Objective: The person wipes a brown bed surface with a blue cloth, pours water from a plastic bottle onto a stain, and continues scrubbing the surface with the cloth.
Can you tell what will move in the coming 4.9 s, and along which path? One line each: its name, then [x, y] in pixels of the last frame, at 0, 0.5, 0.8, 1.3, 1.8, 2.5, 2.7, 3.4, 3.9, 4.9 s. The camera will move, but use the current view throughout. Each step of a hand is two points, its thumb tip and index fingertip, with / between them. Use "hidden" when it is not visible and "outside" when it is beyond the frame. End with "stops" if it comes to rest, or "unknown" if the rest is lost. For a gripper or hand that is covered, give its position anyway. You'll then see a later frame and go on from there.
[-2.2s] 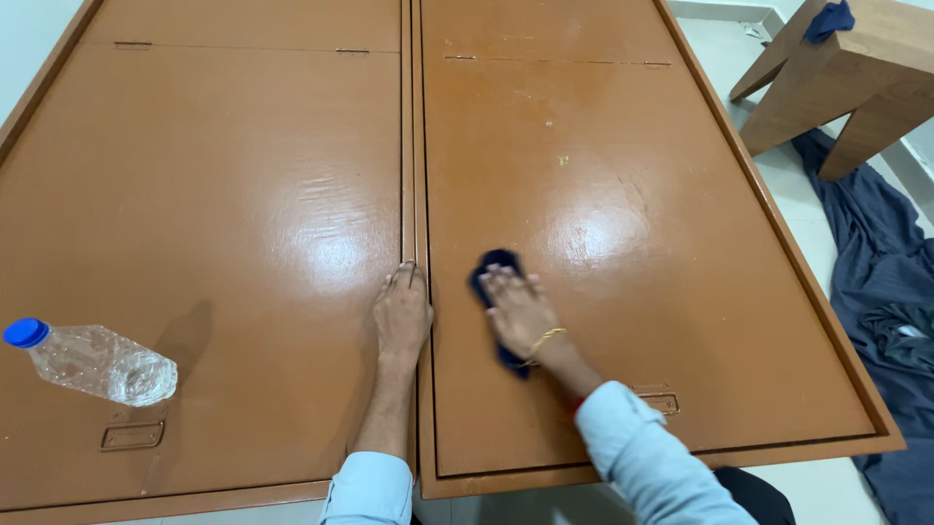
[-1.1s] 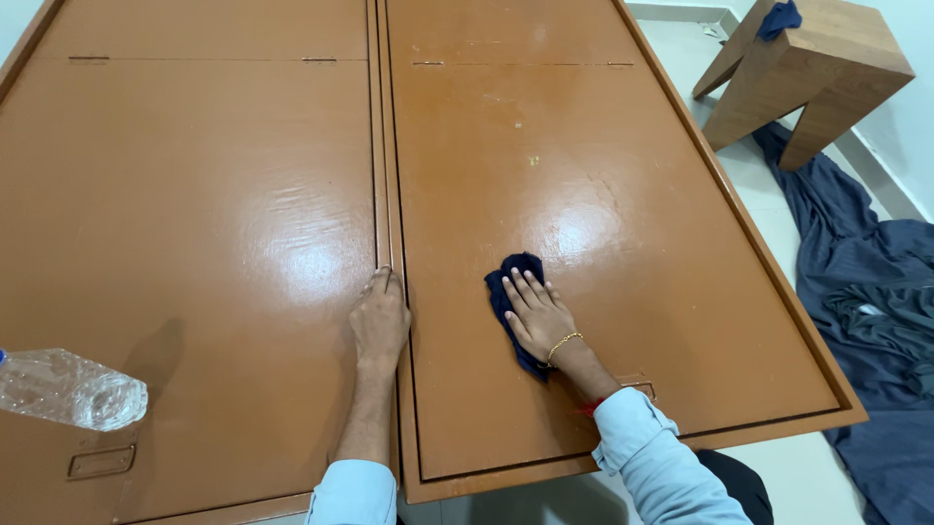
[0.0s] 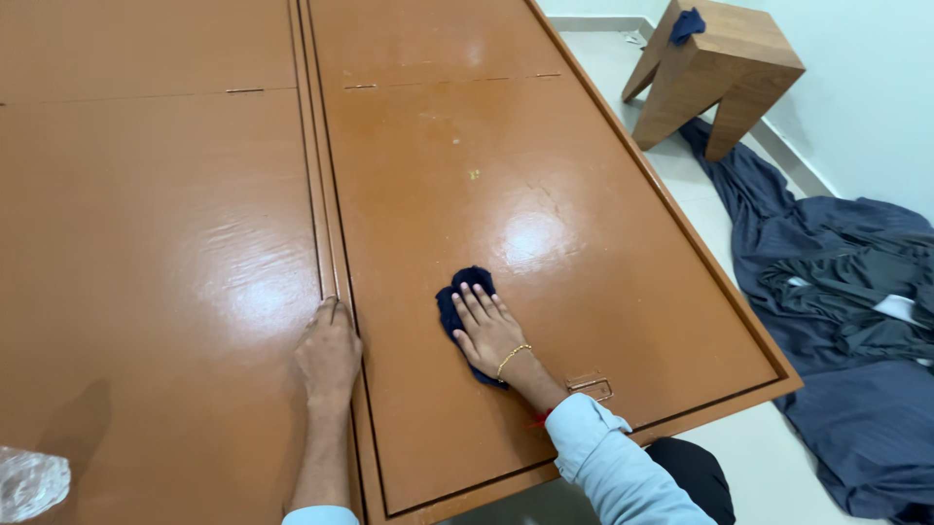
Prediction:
dark blue wiping cloth: [471, 321] [469, 322] [471, 323] [469, 319] [477, 327] [420, 319] [458, 309] [455, 302] [399, 320] [384, 298]
right hand: [458, 331]/[459, 293] [456, 334]/[458, 295] [457, 334]/[458, 296] [455, 330]/[457, 291] [462, 335]/[466, 295] [404, 330]/[403, 291] [442, 310]/[445, 275] [436, 301]/[453, 262] [382, 331]/[387, 284] [372, 304]/[367, 269]

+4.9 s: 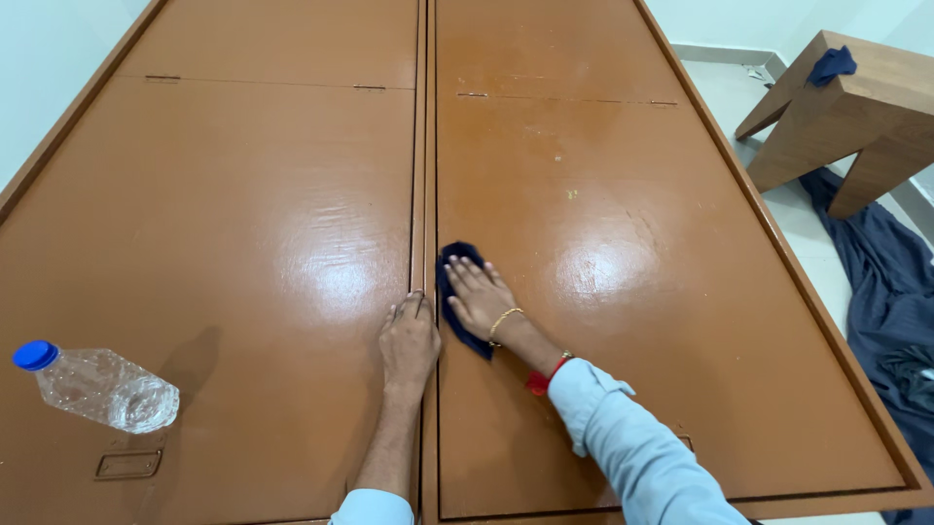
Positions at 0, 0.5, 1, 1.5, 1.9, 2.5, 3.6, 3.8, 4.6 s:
dark blue wiping cloth: [464, 296] [610, 283] [484, 307] [654, 306] [501, 322] [621, 339] [587, 355] [491, 390] [501, 385]
left hand: [426, 314]/[423, 299] [422, 316]/[422, 300] [422, 311]/[421, 299] [422, 315]/[421, 300] [420, 309]/[421, 299] [429, 321]/[422, 297] [419, 354]/[424, 318] [420, 352]/[425, 317] [392, 394]/[385, 370]
right hand: [452, 299]/[452, 264] [591, 274]/[615, 250] [477, 314]/[473, 277] [636, 296]/[656, 272] [489, 335]/[489, 293] [607, 339]/[622, 306] [563, 349]/[590, 314] [471, 400]/[485, 350] [480, 393]/[489, 346]

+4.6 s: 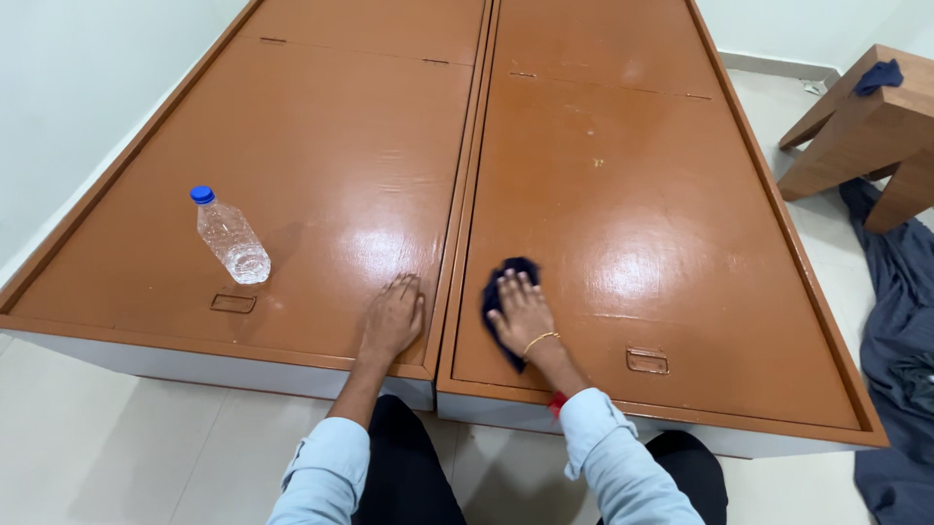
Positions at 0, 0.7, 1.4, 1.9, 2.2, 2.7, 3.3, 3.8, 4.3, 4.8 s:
dark blue wiping cloth: [511, 308] [487, 320] [558, 325] [557, 330] [560, 329] [562, 330] [564, 314] [517, 296] [501, 289] [565, 299]
right hand: [492, 311]/[505, 275] [469, 329]/[483, 290] [533, 331]/[557, 296] [555, 333]/[550, 311] [560, 348]/[560, 327] [560, 344]/[558, 326] [568, 308]/[551, 286] [517, 293]/[506, 271] [477, 295]/[484, 262] [540, 301]/[553, 269]

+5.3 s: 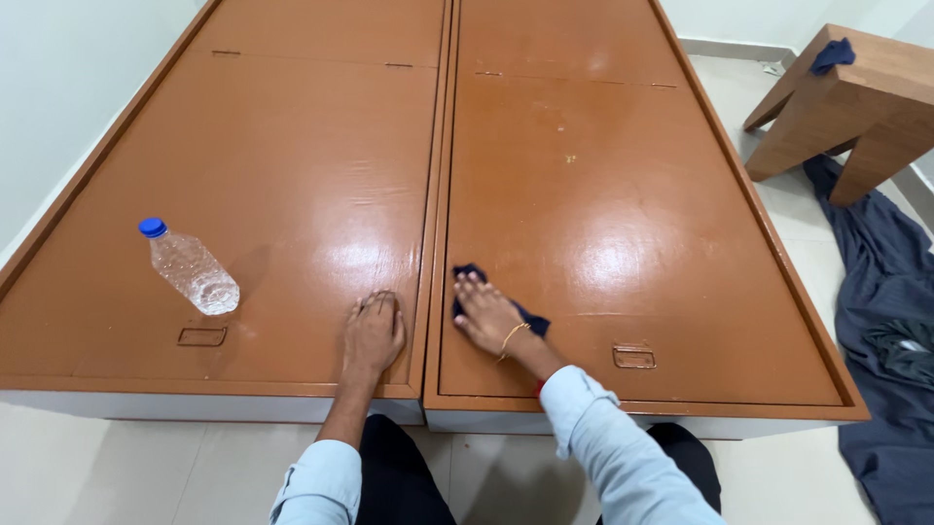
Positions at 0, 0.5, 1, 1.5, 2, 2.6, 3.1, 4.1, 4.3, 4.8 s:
dark blue wiping cloth: [485, 302] [540, 301] [546, 317] [568, 303] [579, 266] [600, 264] [623, 295] [624, 259] [616, 286] [591, 241]
left hand: [398, 314]/[390, 294] [397, 313]/[390, 294] [401, 309]/[392, 290] [460, 281]/[444, 256] [460, 285]/[442, 266] stops
right hand: [463, 315]/[463, 280] [518, 312]/[519, 278] [523, 330]/[526, 295] [543, 316]/[548, 280] [553, 276]/[562, 244] [572, 271]/[580, 241] [598, 304]/[601, 270] [597, 264]/[609, 236] [589, 295]/[598, 262] [564, 247]/[575, 219]

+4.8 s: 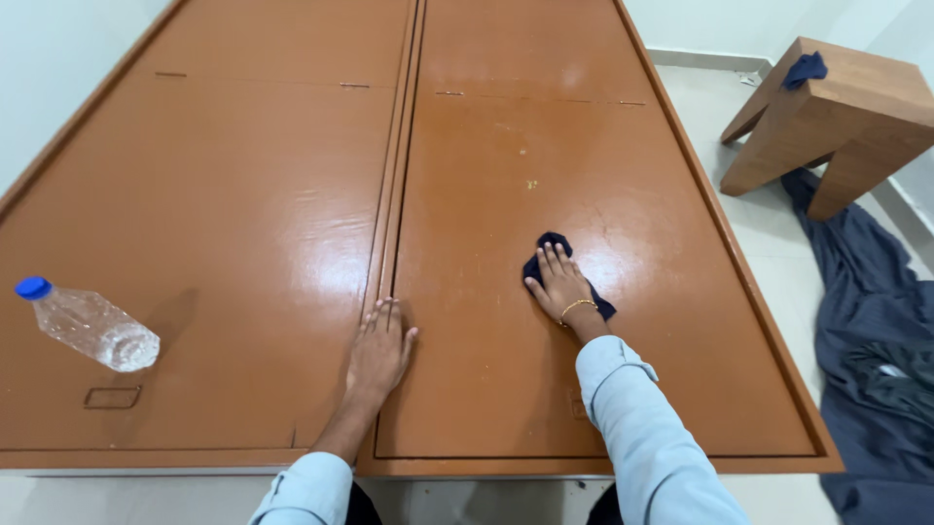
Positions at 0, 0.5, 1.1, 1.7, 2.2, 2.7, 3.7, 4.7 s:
dark blue wiping cloth: [559, 274] [549, 285] [534, 306] [511, 308] [503, 268] [498, 280] [453, 262] [609, 397]
left hand: [414, 330]/[392, 303] [415, 336]/[389, 303] [415, 337]/[392, 305] [415, 336]/[393, 306] [406, 338]/[395, 307] [415, 338]/[401, 305] [404, 329]/[391, 299] [481, 396]/[473, 375]
right hand: [530, 282]/[542, 250] [522, 292]/[532, 258] [506, 321]/[516, 283] [485, 325]/[498, 284] [478, 275]/[490, 243] [477, 290]/[485, 256] [421, 281]/[427, 243] [633, 374]/[622, 362]

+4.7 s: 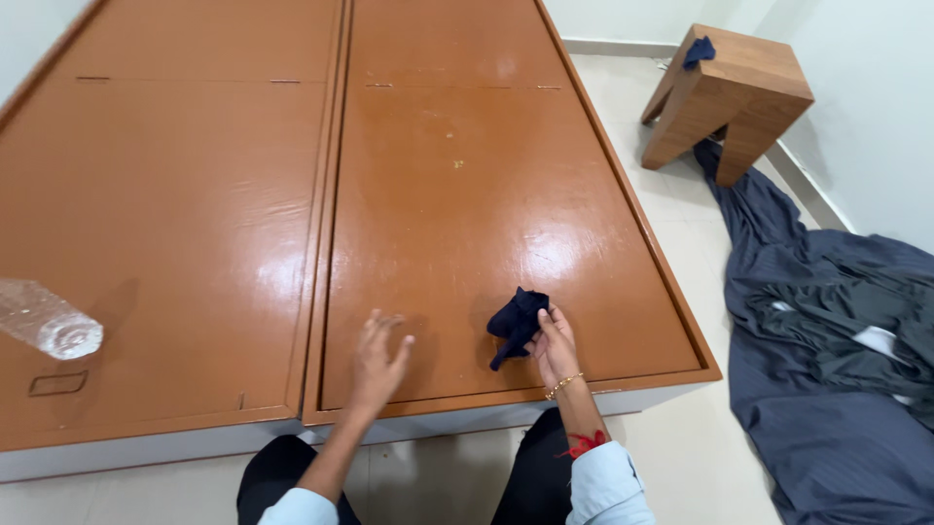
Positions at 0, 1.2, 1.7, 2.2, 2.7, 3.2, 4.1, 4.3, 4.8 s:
dark blue wiping cloth: [517, 322] [417, 331] [417, 331] [417, 331] [417, 331] [428, 317] [404, 283] [368, 316] [443, 327]
left hand: [409, 337]/[400, 320] [388, 354]/[427, 381] [397, 448]/[384, 353] [385, 513]/[399, 418] [385, 509]/[452, 483] [328, 304]/[326, 284] [319, 302]/[314, 270] [321, 297]/[317, 267] [310, 296]/[307, 268]
right hand: [544, 310]/[536, 302] [407, 380]/[400, 374] [421, 469]/[398, 357] [478, 499]/[390, 413] outside/[416, 417] [418, 335]/[423, 297] [384, 291]/[388, 260] [349, 340]/[346, 303] [408, 364]/[409, 319]

